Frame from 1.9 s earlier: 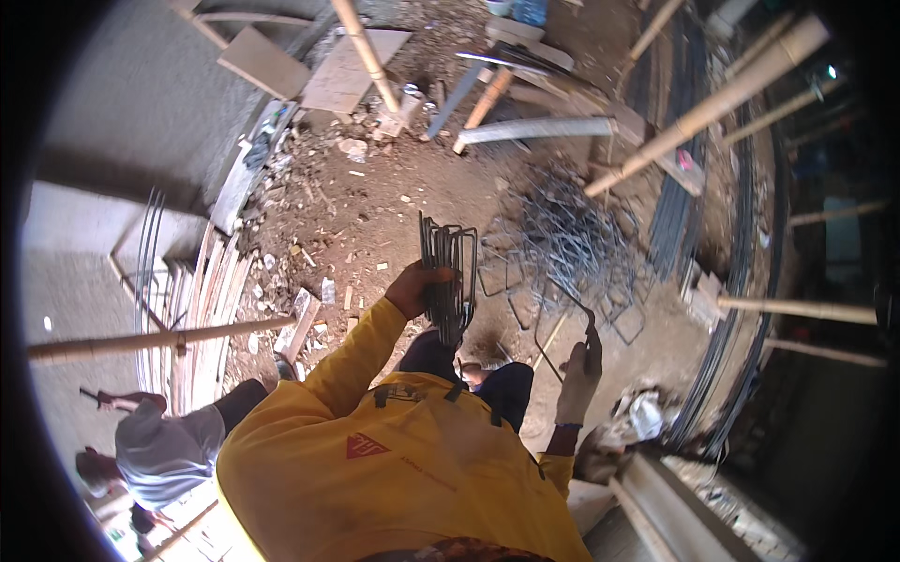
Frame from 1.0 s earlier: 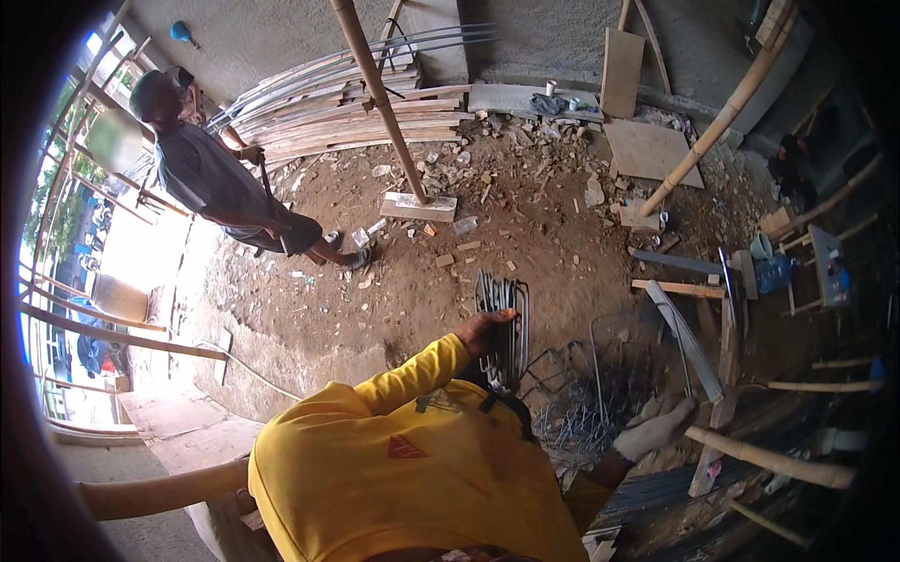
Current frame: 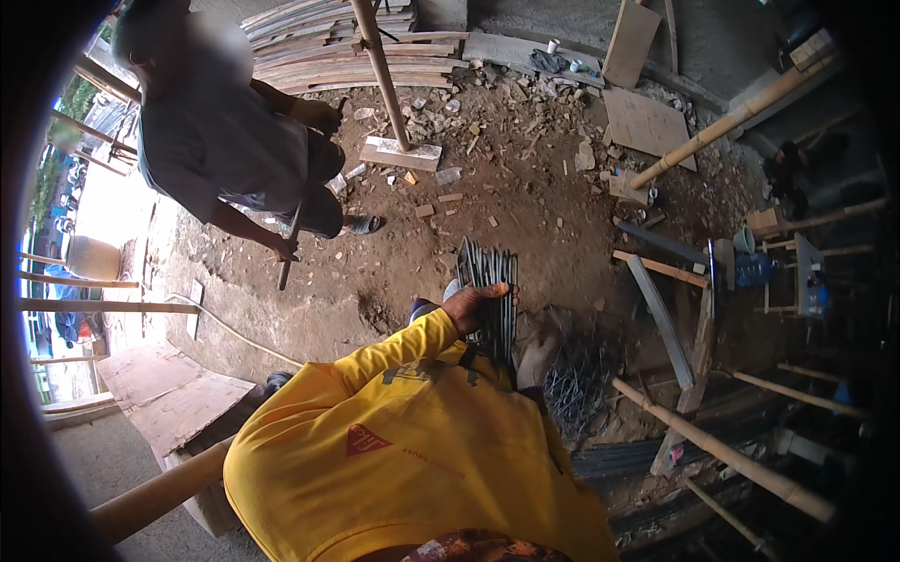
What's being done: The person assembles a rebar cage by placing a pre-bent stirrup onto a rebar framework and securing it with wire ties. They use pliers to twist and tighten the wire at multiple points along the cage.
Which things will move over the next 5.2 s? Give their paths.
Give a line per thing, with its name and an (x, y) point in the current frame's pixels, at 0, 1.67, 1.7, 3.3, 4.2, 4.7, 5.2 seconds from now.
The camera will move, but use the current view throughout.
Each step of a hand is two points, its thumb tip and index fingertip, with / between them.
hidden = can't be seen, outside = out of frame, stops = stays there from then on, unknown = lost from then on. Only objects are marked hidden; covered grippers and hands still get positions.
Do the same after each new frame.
bundle of rectangular steel stirrups: (489, 298) (477, 333) (475, 329) (461, 140) (504, 37) (529, 7) outside
left hand: (501, 288)/(510, 292) (485, 337)/(474, 336) (482, 335)/(473, 336) (463, 139)/(468, 143) (480, 21)/(488, 38) (437, 21)/(443, 32) (443, 16)/(450, 18)
right hand: (535, 325)/(536, 319) (478, 344)/(472, 337) (474, 342)/(469, 335) (466, 149)/(460, 137) (506, 41)/(505, 39) (533, 6)/(529, 5) outside

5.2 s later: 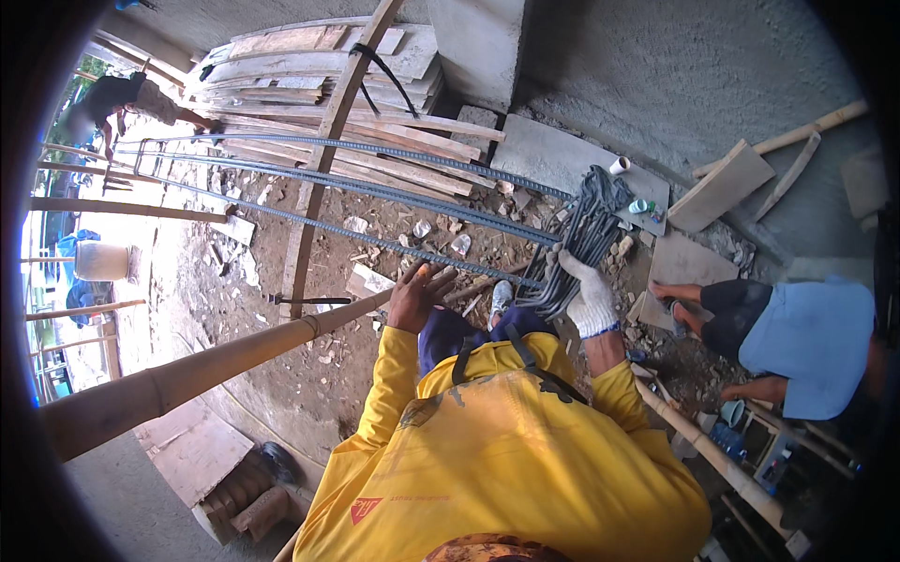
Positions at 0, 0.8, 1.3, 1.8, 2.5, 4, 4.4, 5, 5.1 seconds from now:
bundle of rectangular steel stirrups: (577, 242) (552, 242) (540, 227) (524, 224) (430, 203) (393, 192) (390, 200) (354, 190) (344, 189)
bunch of long ribbed steel bars: (330, 180) (330, 180) (330, 180) (330, 180) (330, 180) (330, 180) (325, 195) (310, 184) (302, 182)
left hand: (420, 270)/(435, 261) (428, 263)/(436, 244) (432, 267)/(443, 248) (425, 263)/(437, 243) (396, 263)/(404, 257) (389, 197)/(399, 188) (372, 200)/(384, 189) (342, 194)/(351, 183) (335, 191)/(347, 181)
right hand: (566, 253)/(561, 245) (543, 249)/(538, 241) (530, 242)/(528, 229) (511, 235)/(511, 221) (429, 207)/(421, 206) (422, 258)/(409, 249) (532, 246)/(522, 226) (553, 192)/(542, 155) (557, 190)/(545, 152)

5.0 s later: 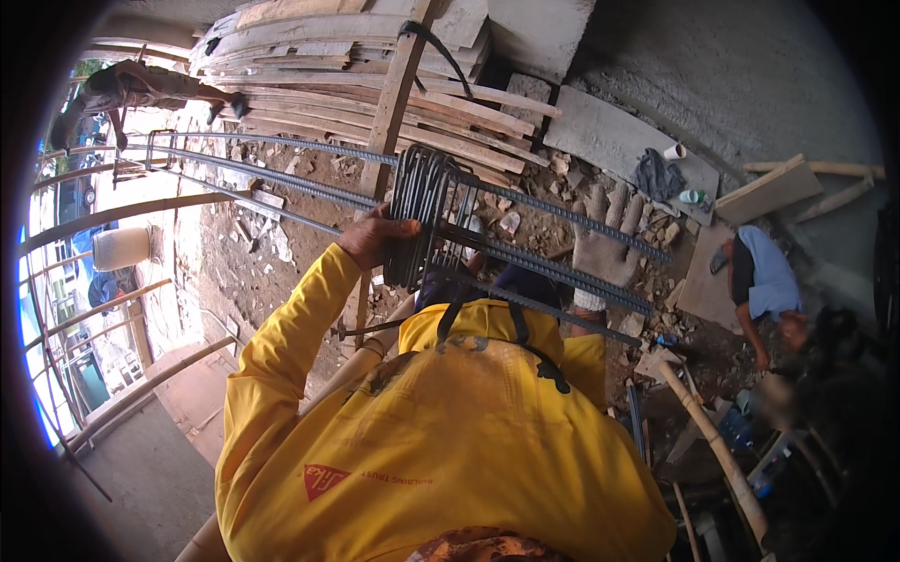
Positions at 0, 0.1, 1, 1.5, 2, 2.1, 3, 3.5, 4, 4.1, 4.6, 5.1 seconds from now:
bundle of rectangular steel stirrups: (425, 218) (414, 218) (302, 187) (301, 174) (309, 183) (300, 185) (434, 223) (401, 216) (389, 212) (388, 211) (365, 212) (336, 204)
bunch of long ribbed steel bars: (366, 204) (356, 204) (287, 195) (327, 186) (342, 199) (342, 204) (360, 214) (360, 213) (362, 215) (362, 214) (362, 222) (368, 220)
left hand: (412, 225)/(419, 207) (404, 225)/(415, 206) (285, 189)/(301, 174) (296, 170)/(305, 169) (299, 184)/(308, 179) (291, 186)/(300, 182) (441, 231)/(442, 228) (408, 220)/(412, 217) (393, 218)/(394, 209) (391, 218)/(391, 209) (366, 220)/(365, 215) (332, 206)/(339, 209)
right hand: (648, 244)/(638, 195) (655, 248)/(645, 195) (713, 244)/(704, 179) (651, 233)/(643, 181) (656, 243)/(649, 191) (664, 252)/(658, 193) (658, 260)/(645, 204) (652, 261)/(640, 206) (651, 261)/(638, 206) (653, 261)/(639, 206) (681, 268)/(669, 204) (685, 266)/(672, 198)

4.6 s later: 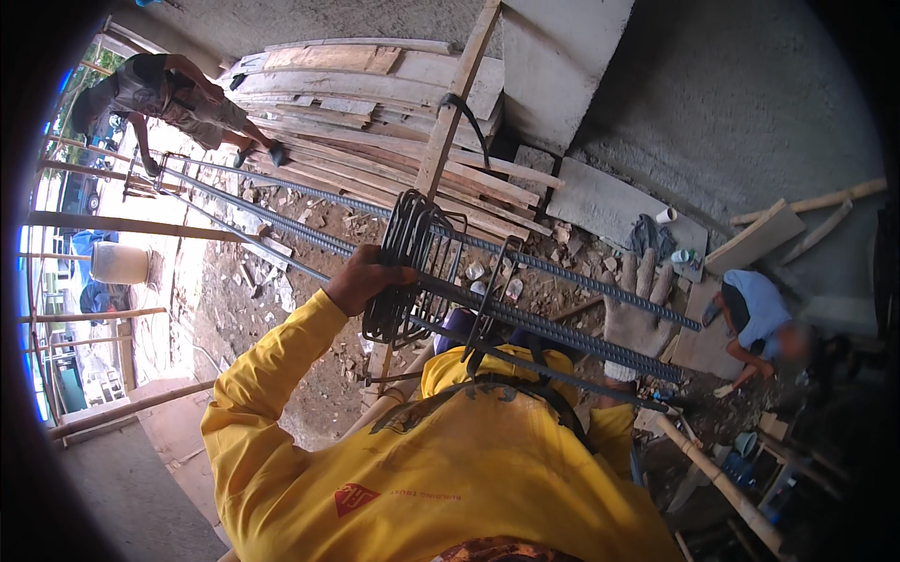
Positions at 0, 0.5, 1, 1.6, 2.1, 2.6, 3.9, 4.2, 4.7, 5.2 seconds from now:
bundle of rectangular steel stirrups: (408, 267) (390, 256) (340, 245) (318, 229) (353, 234) stops
bunch of long ribbed steel bars: (408, 275) (413, 275) (388, 262) (385, 255) (408, 259) (445, 275) (429, 263) stops
left hand: (412, 274)/(409, 269) (392, 257)/(394, 260) (327, 229)/(333, 240) (316, 226)/(320, 230) (341, 239)/(338, 232) (447, 222)/(440, 230) (391, 301)/(385, 294) (452, 344)/(436, 330) (463, 309)/(456, 308) (453, 429)/(450, 426)
right hand: (680, 312)/(669, 261) (683, 309)/(670, 256) (701, 303)/(688, 251) (662, 294)/(651, 253) (647, 293)/(632, 254) (641, 291)/(628, 256) (625, 364)/(622, 352) (623, 341)/(616, 335) (630, 382)/(626, 380) (586, 372)/(582, 363)

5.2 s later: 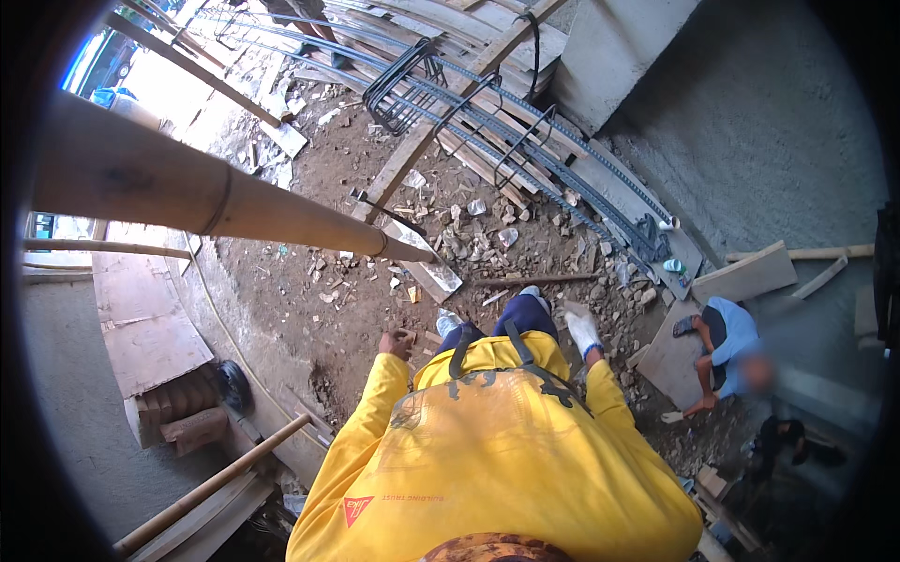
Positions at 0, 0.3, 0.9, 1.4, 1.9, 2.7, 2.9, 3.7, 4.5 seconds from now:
bunch of long ribbed steel bars: (457, 103) (457, 103) (486, 109) (475, 114) (461, 113) (200, 147) (200, 147) (467, 105) (472, 109)
left hand: (411, 337)/(408, 335) (364, 401)/(367, 402) (380, 392)/(382, 390) (395, 413)/(396, 412) (381, 398)/(381, 397) (302, 325)/(307, 326) (290, 292)/(295, 295) (462, 146)/(470, 135) (471, 147)/(475, 146)
right hand: (568, 313)/(565, 305) (579, 234)/(577, 230) (597, 203)/(599, 197) (587, 211)/(591, 201) (584, 219)/(581, 201) (302, 234)/(339, 181) (303, 220)/(345, 178) (286, 230)/(313, 188) (280, 227)/(307, 196)

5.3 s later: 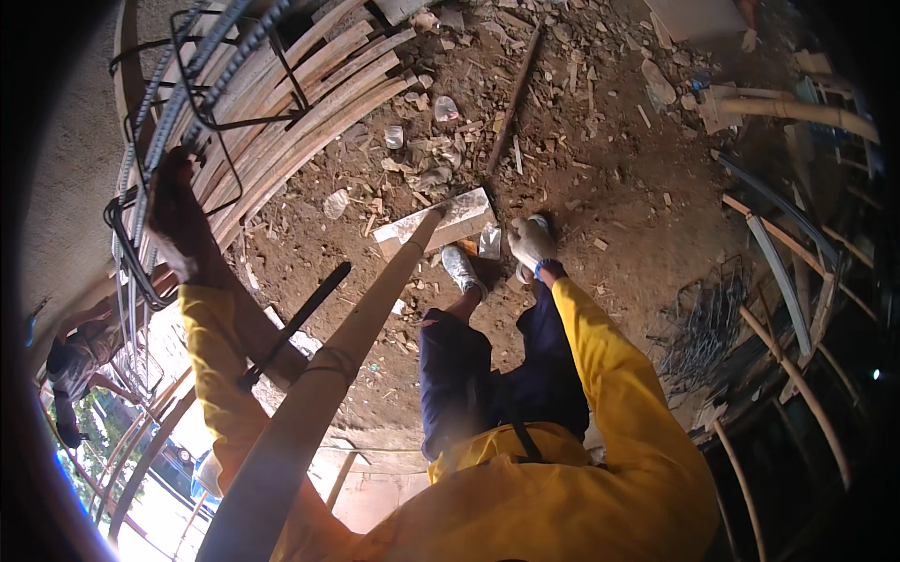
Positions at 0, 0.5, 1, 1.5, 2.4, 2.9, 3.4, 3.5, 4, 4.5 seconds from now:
bunch of long ribbed steel bars: (157, 148) (153, 145) (147, 143) (141, 140) hidden hidden hidden (48, 352) (53, 376) (80, 365)
long brown stick: (515, 98) (513, 101) (521, 99) (599, 176) (659, 350) (479, 359) (429, 405) (401, 403) (375, 406) (399, 409)
right hand: (509, 233)/(515, 230) (490, 173)/(492, 169) (501, 159)/(515, 142) (584, 260)/(588, 246) (597, 436)/(613, 398) (535, 438)/(557, 382) (478, 457)/(507, 404) (461, 456)/(490, 408) (424, 452)/(439, 405) (430, 456)/(442, 402)

